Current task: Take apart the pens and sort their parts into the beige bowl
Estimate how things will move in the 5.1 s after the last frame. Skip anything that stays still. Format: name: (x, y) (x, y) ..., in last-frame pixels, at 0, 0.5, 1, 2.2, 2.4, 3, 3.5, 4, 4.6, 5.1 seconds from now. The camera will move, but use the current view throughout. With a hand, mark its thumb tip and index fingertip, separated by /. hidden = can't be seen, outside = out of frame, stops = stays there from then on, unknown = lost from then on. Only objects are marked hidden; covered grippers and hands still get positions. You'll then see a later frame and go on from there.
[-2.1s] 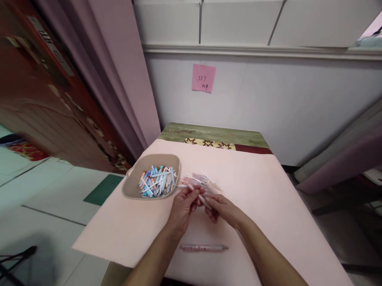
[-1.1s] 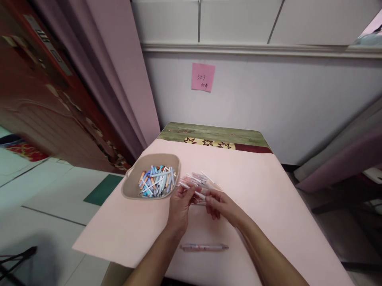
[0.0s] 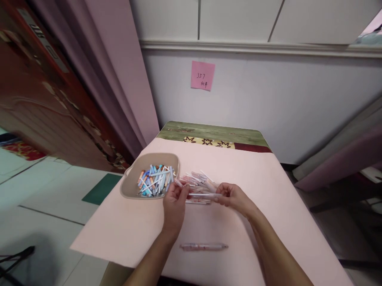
pink patterned click pen: (204, 246) (204, 246) (206, 246) (202, 198) (201, 195) (201, 194) (200, 192) (200, 192) (203, 196) hidden
left hand: (190, 186)/(188, 185) (197, 203)/(199, 198) (198, 236)/(196, 230) (200, 191)/(200, 188) (199, 192)/(197, 190) (196, 188)/(194, 188) (195, 185)/(193, 185) (193, 186)/(191, 186) (198, 197)/(199, 192) (194, 200)/(198, 194)
right hand: (212, 200)/(217, 196) (215, 187)/(216, 193) (223, 185)/(224, 188) (207, 200)/(201, 212) (205, 205)/(205, 212) (206, 203)/(207, 200) (208, 194)/(208, 202) (206, 199)/(207, 195) (210, 195)/(212, 201) (218, 186)/(217, 191)

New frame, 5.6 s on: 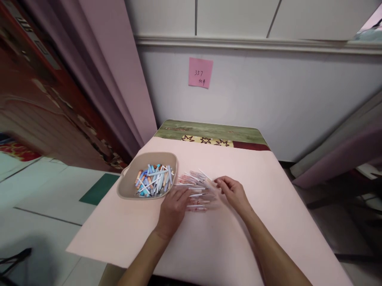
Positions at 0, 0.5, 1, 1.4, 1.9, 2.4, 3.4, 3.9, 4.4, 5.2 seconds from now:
pile of pink and white pen parts: (198, 189) (197, 187) (195, 186) (200, 193) (200, 193) (200, 193) (195, 187) (192, 183) (193, 191) (194, 198)
left hand: (190, 199)/(194, 190) (192, 201)/(195, 186) (189, 210)/(192, 193) (188, 196)/(190, 206) (188, 160)/(202, 195) (181, 175)/(198, 219) (151, 198)/(158, 188) (201, 210)/(203, 183) (185, 218)/(188, 191) (186, 217)/(185, 193)
right hand: (215, 183)/(211, 184) (205, 191)/(206, 178) (196, 207)/(203, 179) (220, 174)/(215, 185) (222, 159)/(212, 189) (223, 173)/(211, 212) (208, 210)/(207, 206) (203, 182)/(199, 174) (203, 185)/(202, 176) (207, 189)/(203, 182)

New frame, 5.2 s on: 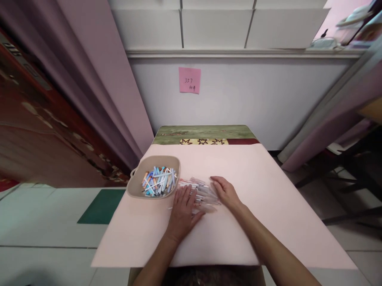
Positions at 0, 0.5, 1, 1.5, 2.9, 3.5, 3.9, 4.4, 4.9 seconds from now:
pile of pink and white pen parts: (202, 195) (201, 195) (198, 195) (195, 194) (200, 194) (198, 192) (195, 194) (197, 191) (199, 185)
left hand: (201, 211)/(196, 190) (188, 204)/(188, 190) (175, 198)/(181, 192) (175, 200)/(180, 192) (187, 205)/(190, 203) (194, 207)/(193, 198) (179, 211)/(188, 219) (188, 205)/(191, 193) (192, 198)/(190, 193)
right hand: (214, 183)/(209, 178) (220, 187)/(216, 183) (219, 188)/(214, 185) (211, 195)/(206, 184) (222, 189)/(219, 189) (209, 204)/(203, 200) (200, 221)/(196, 209) (204, 204)/(207, 185) (207, 195)/(212, 178)

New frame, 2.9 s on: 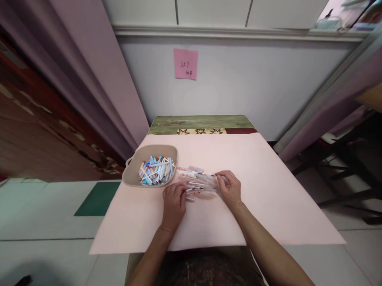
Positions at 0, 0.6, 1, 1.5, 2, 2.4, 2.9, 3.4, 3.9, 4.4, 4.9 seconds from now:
pile of pink and white pen parts: (198, 183) (195, 181) (193, 183) (195, 180) (197, 174) stops
thin white ink refill: hidden hidden hidden hidden (188, 180) (182, 205) (184, 198) (187, 194) (197, 195) (194, 195) (194, 175)
left hand: (185, 193)/(188, 191) (192, 194)/(191, 185) (177, 197)/(186, 205) (187, 193)/(188, 181) (190, 186)/(188, 181) (182, 187)/(184, 189) (180, 188)/(186, 188) (182, 188)/(185, 182) (193, 184)/(199, 191) (190, 181)/(196, 184) (192, 176)/(194, 176)
right hand: (220, 176)/(217, 176) (207, 190)/(201, 186) (199, 207)/(194, 196) (203, 192)/(205, 173) (205, 183)/(211, 166) (214, 183)/(213, 182) (205, 195)/(203, 187) (215, 182)/(212, 180) (214, 184)/(212, 183) (216, 178)/(215, 175) (219, 179)/(218, 176)

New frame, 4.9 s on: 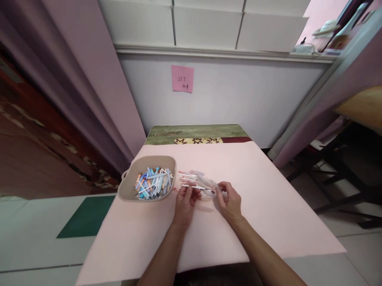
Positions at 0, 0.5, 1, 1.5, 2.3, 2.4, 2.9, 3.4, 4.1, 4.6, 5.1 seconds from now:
thin white ink refill: (193, 187) (191, 187) (192, 187) (189, 187) (182, 198) (181, 199) (177, 199) (170, 203) (172, 206) (181, 206) (192, 207)
pale grey pen grip section: (215, 191) (214, 192) (212, 192) (203, 192) (184, 206) (182, 208) (179, 207) (173, 212) (174, 215) (180, 216) (188, 216)
left hand: (192, 188)/(194, 188) (189, 187)/(192, 187) (191, 187)/(194, 188) (188, 187)/(191, 189) (185, 203)/(187, 200) (182, 204)/(186, 200) (176, 204)/(180, 199) (172, 209)/(175, 208) (172, 212)/(176, 212) (180, 211)/(182, 209) (192, 211)/(191, 209)
right hand: (219, 190)/(218, 187) (221, 193)/(219, 191) (219, 195)/(216, 192) (210, 201)/(208, 196) (209, 201)/(206, 200) (213, 196)/(211, 195) (217, 194)/(215, 194) (194, 194)/(192, 195) (191, 198)/(189, 198) (198, 193)/(198, 194) (218, 185)/(216, 186)

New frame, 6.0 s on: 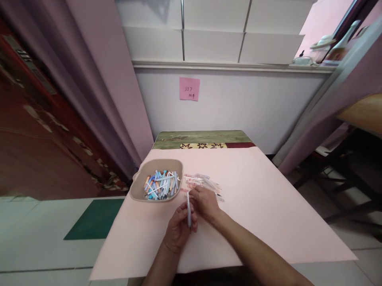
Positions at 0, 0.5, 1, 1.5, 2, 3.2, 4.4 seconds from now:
thin white ink refill: (189, 207) (192, 202) (193, 202) (199, 205) (202, 205) hidden hidden
pale grey pen grip section: (189, 217) (193, 212) (194, 210) (195, 212) (197, 215) (198, 217) (199, 219)
translucent pen barrel: hidden (206, 179) (206, 178) (222, 187) (214, 189) (201, 193) (200, 196)
left hand: (189, 210)/(192, 210) (193, 204)/(194, 204) (194, 204)/(195, 203) (199, 207)/(198, 206) (201, 209)/(201, 211) stops
right hand: (192, 195)/(192, 196) (209, 176)/(208, 178) (209, 177)/(207, 176) (221, 188)/(219, 185) (218, 188)/(216, 189) (202, 199)/(197, 200) (201, 201)/(203, 206)

